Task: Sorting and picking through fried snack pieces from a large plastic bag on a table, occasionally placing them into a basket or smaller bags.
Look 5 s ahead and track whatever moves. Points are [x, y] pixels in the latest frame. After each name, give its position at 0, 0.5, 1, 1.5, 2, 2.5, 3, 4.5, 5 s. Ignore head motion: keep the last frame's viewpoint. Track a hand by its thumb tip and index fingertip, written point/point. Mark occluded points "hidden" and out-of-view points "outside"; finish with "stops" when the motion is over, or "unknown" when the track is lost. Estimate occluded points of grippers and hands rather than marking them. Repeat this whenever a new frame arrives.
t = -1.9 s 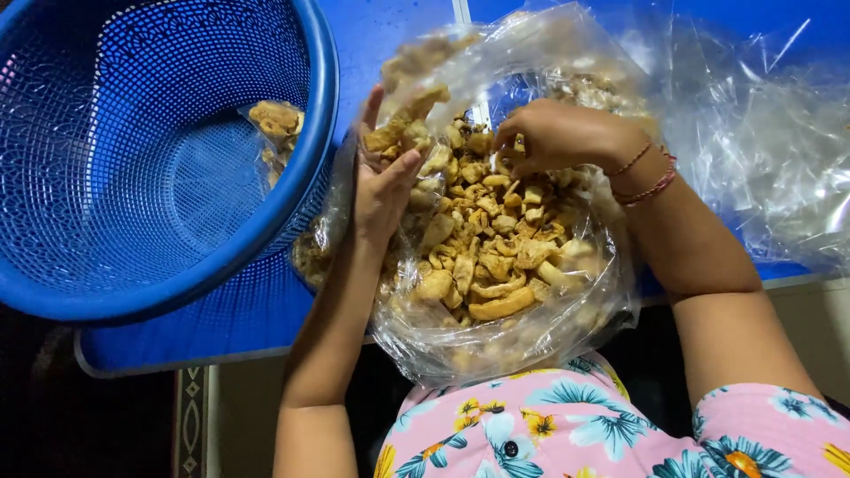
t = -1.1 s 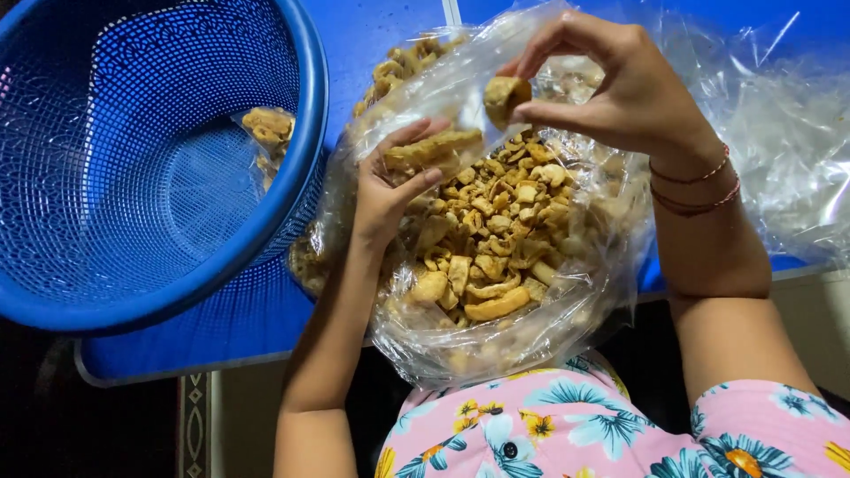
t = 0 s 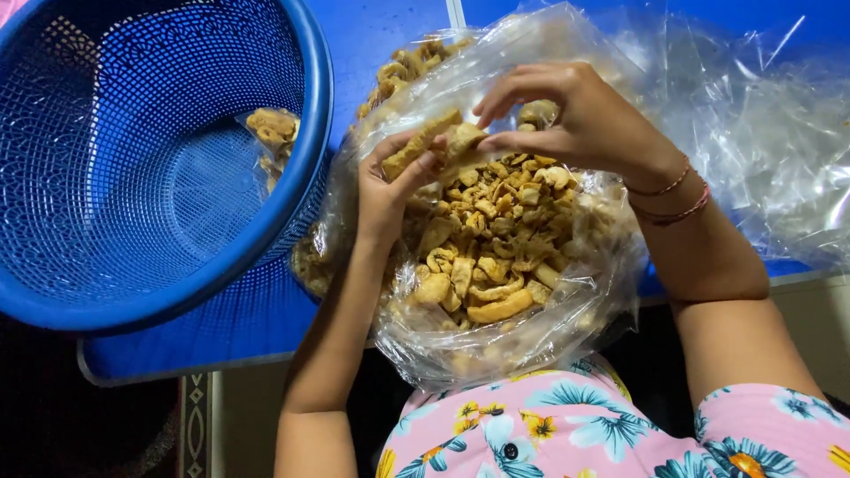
small clear bag of fried snacks: [436, 149] [435, 155] [416, 137] [412, 139] [433, 152] [437, 159] [432, 151] [203, 72] [261, 110]
round fried snack piece: [464, 139] [452, 157] [427, 139] [432, 149] [454, 155] hidden hidden hidden hidden
small fried snack piece: [538, 114] [546, 126] [514, 107] [487, 91] [472, 128] [467, 156] [454, 148] hidden hidden
left hand: [431, 159]/[425, 139] [443, 184]/[428, 136] [411, 167]/[393, 123] [408, 170]/[393, 118] [439, 181]/[422, 134] [439, 184]/[422, 132] [433, 179]/[416, 132] [430, 150]/[448, 143] [436, 144]/[447, 133]
right hand: [489, 148]/[482, 126] [499, 155]/[474, 148] [504, 83]/[496, 80] [493, 110]/[493, 85] [499, 140]/[485, 115] [505, 148]/[477, 141] [481, 123]/[490, 101] [211, 53]/[205, 50] unknown

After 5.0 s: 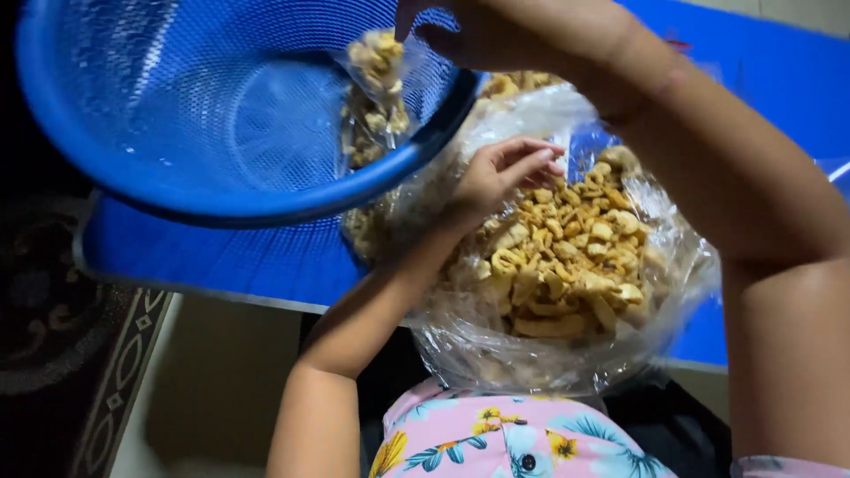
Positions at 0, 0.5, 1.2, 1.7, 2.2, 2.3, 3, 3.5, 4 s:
small empty clear plastic bag: hidden hidden hidden hidden [801, 268] [801, 265] outside [608, 212] [593, 172]
left hand: [550, 155]/[561, 149] [551, 164]/[559, 161] [541, 158]/[548, 156] [536, 156]/[542, 153] [535, 157]/[541, 154] [535, 156]/[542, 153] [547, 163]/[555, 162] [581, 253]/[605, 159] [562, 175]/[564, 157]

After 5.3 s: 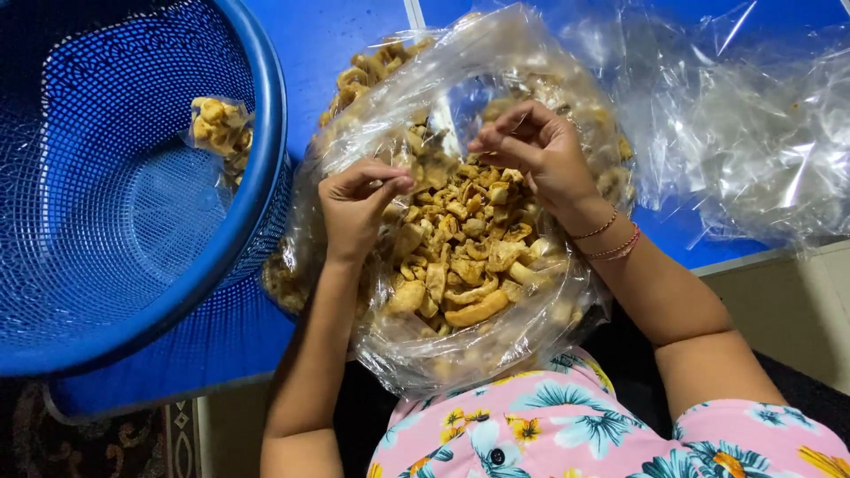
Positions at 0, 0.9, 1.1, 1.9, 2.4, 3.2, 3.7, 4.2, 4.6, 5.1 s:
small empty clear plastic bag: [445, 162] [460, 151] [470, 154] [455, 214] [423, 215] [463, 182] [456, 168] [462, 161] [443, 189] [431, 200]
left hand: [403, 178]/[403, 177] [399, 173]/[410, 162] [376, 187]/[431, 171] [441, 208]/[441, 197] [386, 166]/[384, 193] [431, 188]/[425, 182] [418, 178]/[415, 198] [418, 174]/[420, 151] [407, 175]/[408, 194] [418, 199]/[397, 216]
right hand: [491, 138]/[497, 130] [533, 113]/[526, 106] [545, 110]/[525, 122] [470, 187]/[471, 168] [464, 211]/[465, 203] [501, 124]/[506, 126] [498, 124]/[504, 126] [500, 116]/[507, 121] [472, 151]/[483, 149] [448, 237]/[455, 220]

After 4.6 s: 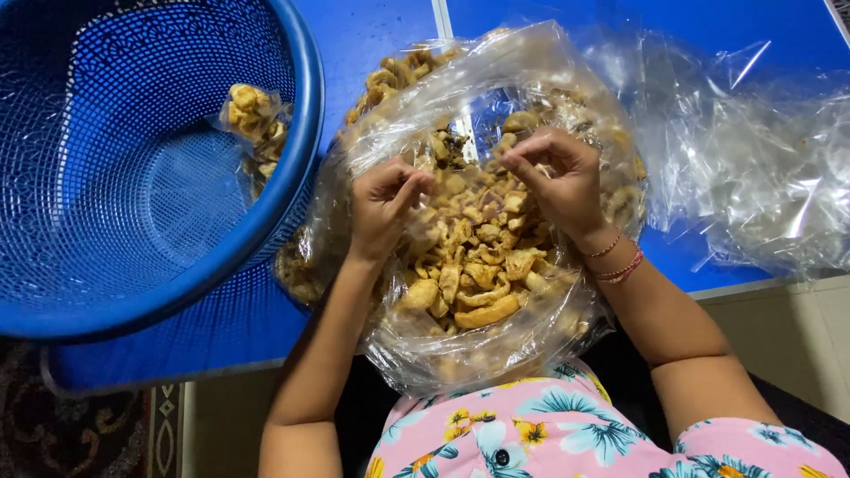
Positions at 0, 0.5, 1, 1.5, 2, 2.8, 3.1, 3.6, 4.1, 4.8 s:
small empty clear plastic bag: [465, 193] [454, 202] [483, 177] [488, 165] [491, 164] [464, 201] [495, 186] [501, 194] [483, 193] [464, 175]
left hand: [433, 176]/[431, 195] [442, 200]/[419, 215] [483, 199]/[488, 190] [477, 203]/[480, 186] [474, 200]/[476, 187] [433, 184]/[437, 203] [458, 183]/[470, 176] [483, 217]/[478, 215] [471, 206]/[445, 220] [467, 190]/[479, 184]
right hand: [496, 159]/[506, 158] [468, 240]/[476, 224] [480, 215]/[490, 203] [479, 202]/[492, 193] [476, 204]/[492, 191] [501, 187]/[496, 189] [529, 160]/[526, 178] [519, 162]/[524, 181] [496, 222]/[527, 196] [483, 201]/[490, 187]

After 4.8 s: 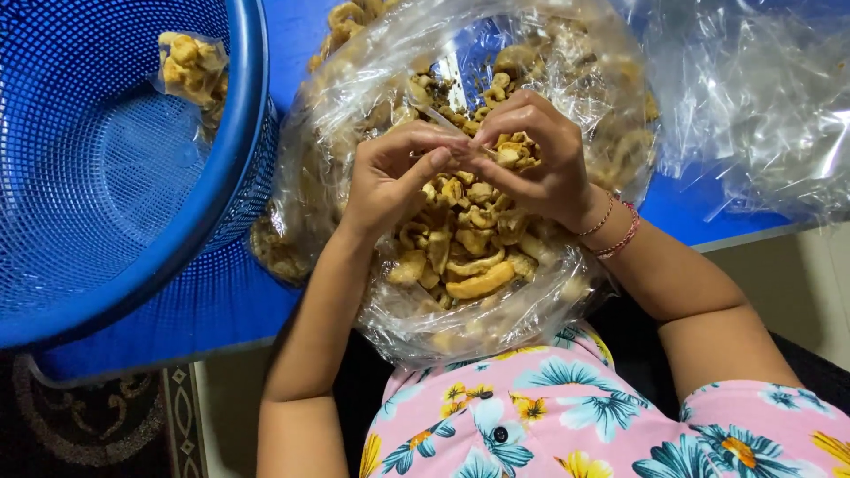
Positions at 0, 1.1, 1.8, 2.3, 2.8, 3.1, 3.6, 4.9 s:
small empty clear plastic bag: [449, 129] [447, 137] [447, 136] [453, 127] [466, 133] [523, 83] [538, 117] [539, 53]
left hand: [452, 148]/[465, 139] [457, 166]/[459, 155] [453, 162]/[459, 157] [463, 156]/[468, 149] [462, 165]/[468, 157] [505, 144]/[501, 119] [531, 153]/[468, 157] [421, 109]/[428, 81]
right hand: [472, 158]/[480, 141] [465, 166]/[474, 145] [462, 165]/[474, 146] [464, 153]/[472, 141] [468, 174]/[471, 121] [516, 205]/[494, 19] [564, 161]/[570, 119] outside

